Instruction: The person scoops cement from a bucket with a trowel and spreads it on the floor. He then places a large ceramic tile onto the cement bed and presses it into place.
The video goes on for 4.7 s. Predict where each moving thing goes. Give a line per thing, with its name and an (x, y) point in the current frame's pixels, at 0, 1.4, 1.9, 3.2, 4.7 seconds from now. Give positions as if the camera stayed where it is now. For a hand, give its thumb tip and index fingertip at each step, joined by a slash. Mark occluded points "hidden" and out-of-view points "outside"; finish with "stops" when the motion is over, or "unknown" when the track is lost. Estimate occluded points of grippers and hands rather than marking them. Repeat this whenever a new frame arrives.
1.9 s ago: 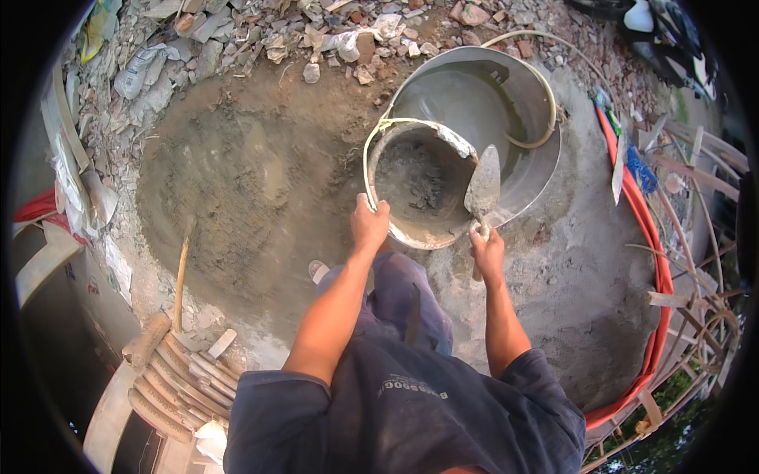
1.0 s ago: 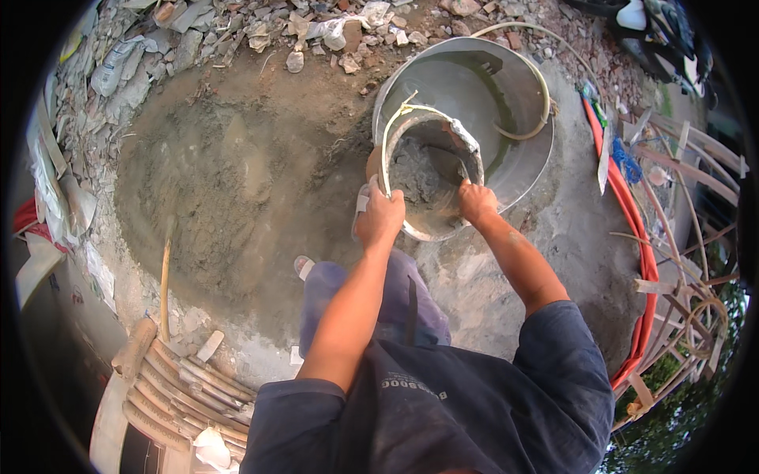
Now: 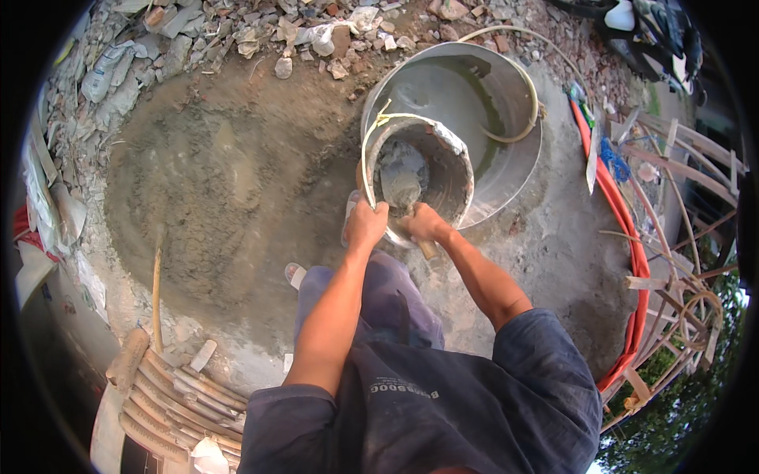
cement-stained bucket with yellow handle: (416, 181) (402, 183) (397, 186) (412, 176) (404, 179)
metal trowel with wooden handle: (403, 193) (409, 168) (381, 198) (440, 186) (430, 201)
left hand: (378, 205)/(365, 189) (355, 199)/(344, 180) (347, 201)/(338, 185) (382, 184)/(365, 173) (381, 182)/(363, 168)
right hand: (403, 221)/(409, 221) (423, 193)/(427, 189) (389, 223)/(397, 224) (451, 212)/(453, 210) (443, 218)/(449, 215)

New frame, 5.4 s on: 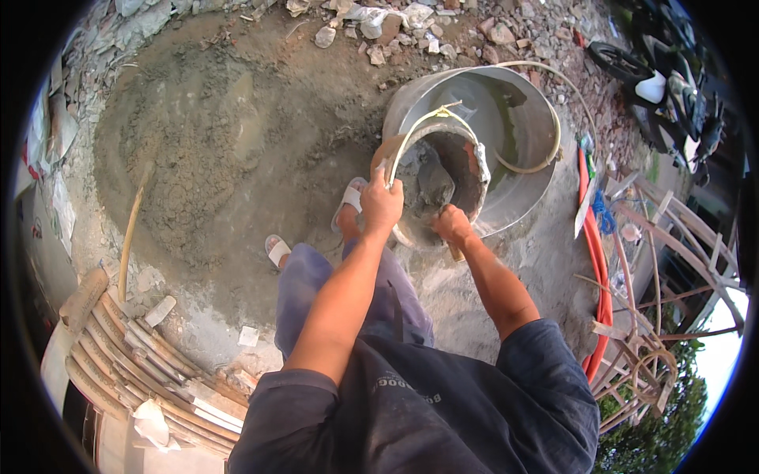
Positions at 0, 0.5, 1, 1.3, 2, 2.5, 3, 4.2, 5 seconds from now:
metal trowel with wooden handle: (436, 187) (415, 210) (423, 170) (415, 206) (436, 235) (427, 216) (475, 172) (416, 209) (394, 200)
left hand: (394, 181)/(383, 164) (380, 179)/(372, 163) (382, 176)/(374, 164) (380, 174)/(373, 162) (392, 172)/(383, 163) (402, 173)/(389, 158) (408, 174)/(395, 159) (389, 172)/(382, 157) (389, 181)/(372, 176)
right hand: (433, 218)/(440, 218) (429, 236)/(436, 236) (429, 208)/(437, 203) (435, 227)/(440, 225) (462, 255)/(462, 245) (442, 244)/(443, 239) (482, 204)/(485, 201) (422, 222)/(423, 237) (422, 219)/(419, 206)

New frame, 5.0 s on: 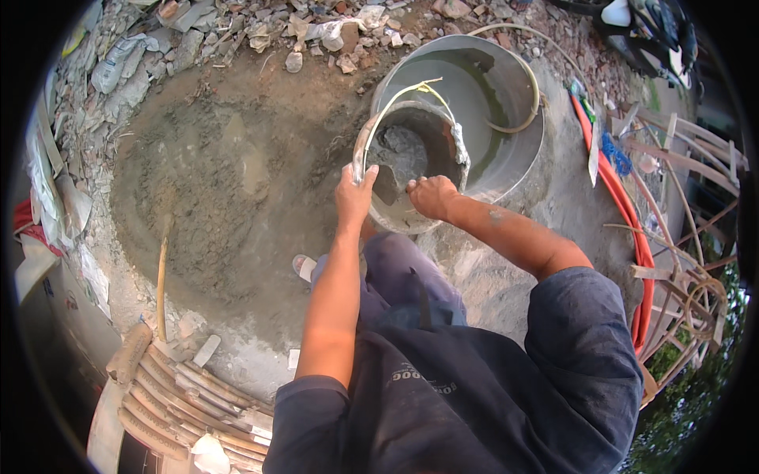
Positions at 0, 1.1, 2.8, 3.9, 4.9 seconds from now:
metal trowel with wooden handle: (387, 186) (384, 202) (398, 221) (443, 142) (414, 189)
left hand: (374, 168)/(360, 170) (351, 159)/(347, 179) (362, 163)/(357, 184) (383, 153)/(374, 169) (387, 153)/(380, 166)
right hand: (417, 197)/(414, 186) (410, 212)/(415, 210) (425, 212)/(426, 205) (458, 183)/(468, 176) (439, 210)/(445, 211)

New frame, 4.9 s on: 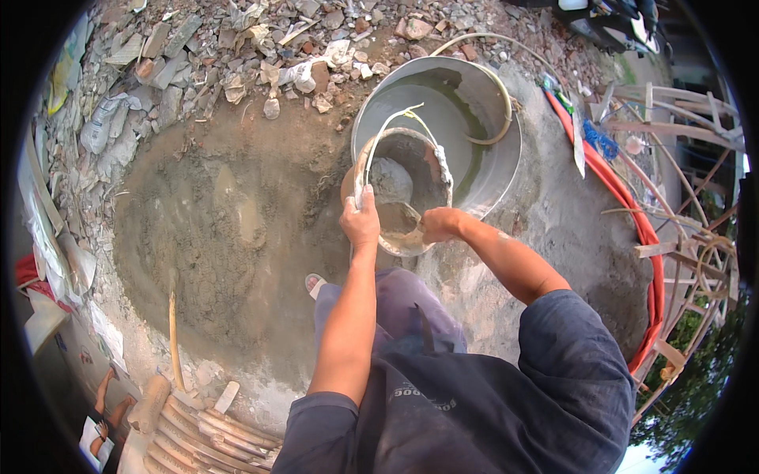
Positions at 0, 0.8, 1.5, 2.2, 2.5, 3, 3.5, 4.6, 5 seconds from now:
metal trowel with wooden handle: (401, 218) (407, 180) (411, 182) (402, 173) (395, 222) (401, 222) (414, 195) (391, 226) (411, 184)
right hand: (428, 235)/(434, 234) (426, 218)/(430, 216) (435, 218)/(438, 213) (425, 214)/(427, 211) (427, 235)/(427, 232) (423, 243)/(426, 241) (424, 220)/(429, 213) (414, 248)/(414, 243) (437, 216)/(438, 212)

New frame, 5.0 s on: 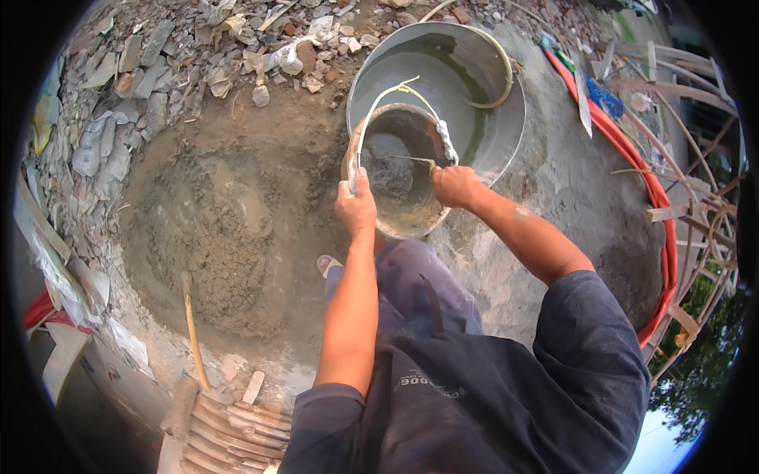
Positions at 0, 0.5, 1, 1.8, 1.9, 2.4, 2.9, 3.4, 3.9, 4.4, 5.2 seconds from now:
cement-stained bucket with yellow handle: (398, 169) (400, 171) (403, 168) (404, 167) (404, 166) (399, 170) (400, 168) (394, 174) (236, 257) (131, 320) (124, 304)
metal trowel with wooden handle: (413, 159) (407, 216) (412, 189) (413, 202) (407, 213) (378, 184) (409, 151) (418, 210) (287, 285) (192, 322) (196, 305)
left hand: (361, 169)/(358, 186) (364, 168)/(360, 185) (367, 167)/(364, 183) (372, 164)/(368, 179) (373, 163)/(368, 178) (353, 173)/(349, 191) (370, 166)/(363, 184) (366, 169)/(359, 189) (218, 249)/(218, 262) (120, 311)/(122, 318) (107, 314)/(118, 323)
right hand: (443, 191)/(444, 185) (439, 236)/(438, 231) (436, 216)/(437, 208) (432, 230)/(433, 226) (436, 236)/(436, 233) (401, 216)/(400, 207) (442, 184)/(444, 175) (460, 226)/(459, 216) (330, 311)/(329, 297) (219, 351)/(212, 333) (221, 315)/(215, 299)

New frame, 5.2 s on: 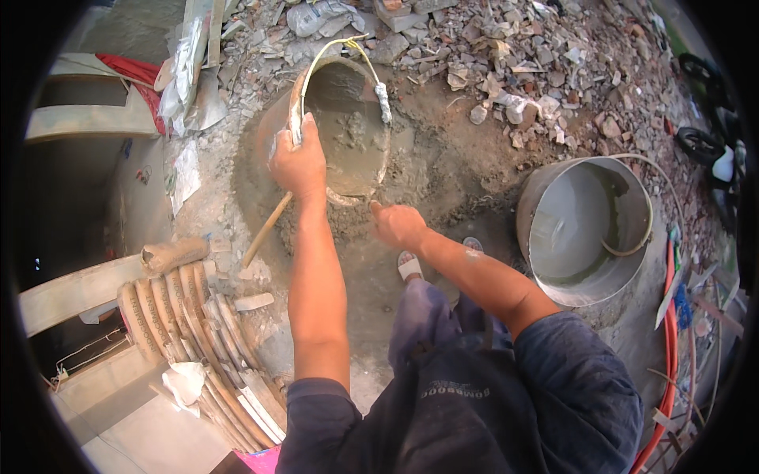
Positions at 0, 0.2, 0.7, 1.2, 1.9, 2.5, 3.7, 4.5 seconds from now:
cement-stained bucket with yellow handle: (332, 130) (348, 129) (340, 150) (309, 290) (259, 353) (226, 343) (131, 227) (112, 200)
metal trowel with wooden handle: (359, 199) (367, 207) (365, 200) (334, 255) (282, 368) (235, 338) (148, 216) (116, 186)
left hand: (309, 118)/(300, 134) (347, 118)/(331, 132) (294, 158)/(297, 172) (285, 296)/(292, 301) (253, 367)/(258, 369) (224, 359)/(229, 364) (129, 239)/(132, 242) (111, 210)/(111, 214)
right hand: (377, 225)/(378, 211) (387, 237)/(390, 221) (414, 231)/(410, 213) (359, 270)/(362, 259) (289, 371)/(297, 367) (243, 338)/(246, 329) (151, 209)/(151, 204) (117, 182)/(118, 179)

